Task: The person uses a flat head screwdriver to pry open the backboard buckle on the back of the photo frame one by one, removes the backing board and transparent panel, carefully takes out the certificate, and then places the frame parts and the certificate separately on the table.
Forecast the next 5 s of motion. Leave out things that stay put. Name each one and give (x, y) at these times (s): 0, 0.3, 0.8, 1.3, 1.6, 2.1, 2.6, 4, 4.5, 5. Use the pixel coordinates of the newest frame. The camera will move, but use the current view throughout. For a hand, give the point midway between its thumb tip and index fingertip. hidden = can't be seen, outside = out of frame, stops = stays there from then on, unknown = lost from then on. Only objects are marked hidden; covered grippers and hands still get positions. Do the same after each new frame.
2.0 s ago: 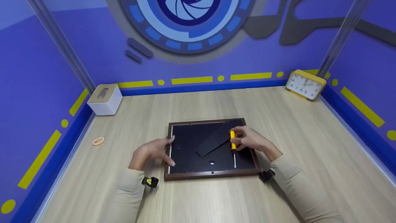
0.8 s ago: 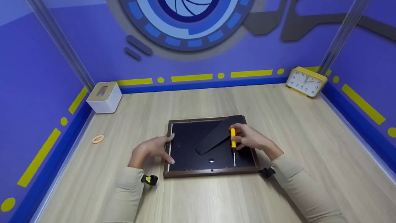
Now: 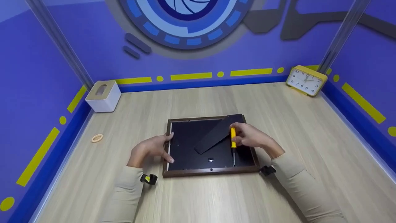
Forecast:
yellow-handled screwdriver: (233, 142) (233, 144) (233, 144) (233, 145) (233, 144) (233, 144) (233, 144) (236, 152) (237, 159) (236, 160)
left hand: (177, 148) (176, 148) (176, 148) (176, 148) (177, 149) (184, 156) stops
right hand: (232, 137) (232, 140) (232, 139) (232, 139) (232, 139) (232, 140) (232, 140) (236, 152) (238, 161) (238, 164)

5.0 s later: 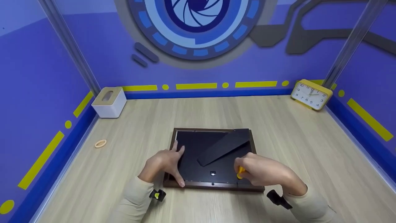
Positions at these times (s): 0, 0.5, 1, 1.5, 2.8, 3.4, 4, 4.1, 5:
yellow-handled screwdriver: (240, 173) (242, 145) (242, 137) (232, 142) (252, 136) (260, 137) (265, 129) (266, 126) (272, 146)
right hand: (242, 176) (241, 147) (240, 141) (231, 147) (251, 145) (258, 146) (260, 135) (262, 128) (271, 150)

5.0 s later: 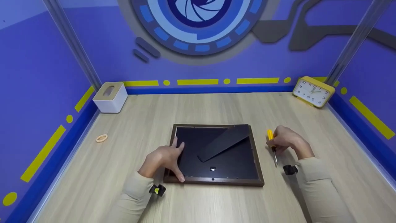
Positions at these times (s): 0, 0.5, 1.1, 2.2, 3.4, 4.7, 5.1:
yellow-handled screwdriver: (272, 142) (284, 147) (284, 148) (283, 146) (283, 146) (283, 146) hidden
left hand: (187, 162) (187, 162) (187, 163) (185, 160) (182, 158) (179, 142) (179, 142)
right hand: (271, 147) (283, 152) (283, 148) (233, 142) (230, 141) (241, 134) (250, 132)

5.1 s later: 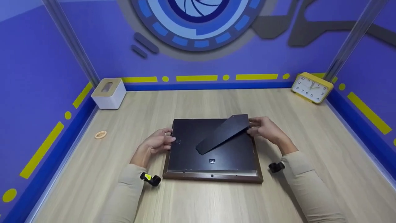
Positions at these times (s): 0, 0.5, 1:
black backing board with stand: (212, 144) (210, 141) (209, 133)
right hand: (250, 128) (249, 140) (251, 141)

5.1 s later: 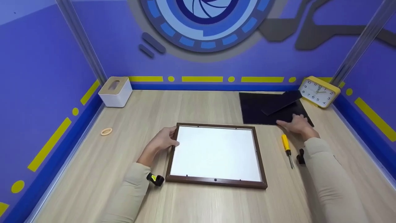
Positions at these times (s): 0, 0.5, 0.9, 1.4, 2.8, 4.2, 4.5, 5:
red-bordered paper certificate: (216, 153) (216, 153) (216, 153) (217, 154) (216, 153) (216, 144) stops
left hand: (181, 137) (181, 138) (185, 142) (187, 149) (188, 151) (184, 135) (185, 138) (181, 136)
right hand: (288, 120) (266, 122) (248, 149) (247, 157) (246, 153) (252, 137) (251, 143) (251, 143)

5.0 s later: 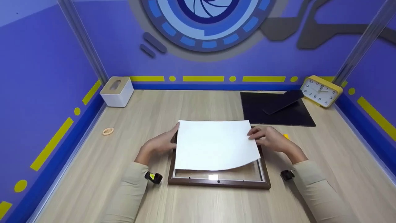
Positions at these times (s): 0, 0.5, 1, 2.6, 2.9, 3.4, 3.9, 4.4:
red-bordered paper certificate: (217, 144) (215, 138) (225, 114) (210, 107) stops
left hand: (182, 135) (181, 139) (184, 140) (183, 146) (183, 146) unknown
right hand: (252, 142) (255, 133) (262, 123) (233, 115) (222, 126) (225, 127) (223, 129) (226, 126)

